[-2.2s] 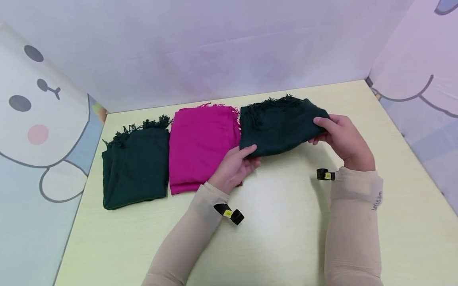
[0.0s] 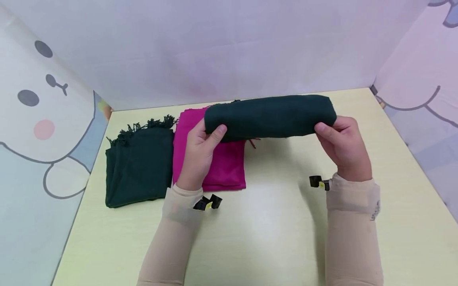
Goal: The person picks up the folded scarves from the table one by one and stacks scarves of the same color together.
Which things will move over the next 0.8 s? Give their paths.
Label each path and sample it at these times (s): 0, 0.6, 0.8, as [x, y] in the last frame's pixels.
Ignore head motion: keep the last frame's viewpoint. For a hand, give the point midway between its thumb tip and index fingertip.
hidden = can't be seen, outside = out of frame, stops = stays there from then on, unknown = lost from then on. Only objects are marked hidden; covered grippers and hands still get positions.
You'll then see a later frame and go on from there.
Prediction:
folded dark green fringed scarf: [269, 117] [248, 111] [233, 108]
left hand: [224, 119] [198, 111] [183, 108]
right hand: [317, 121] [297, 113] [285, 111]

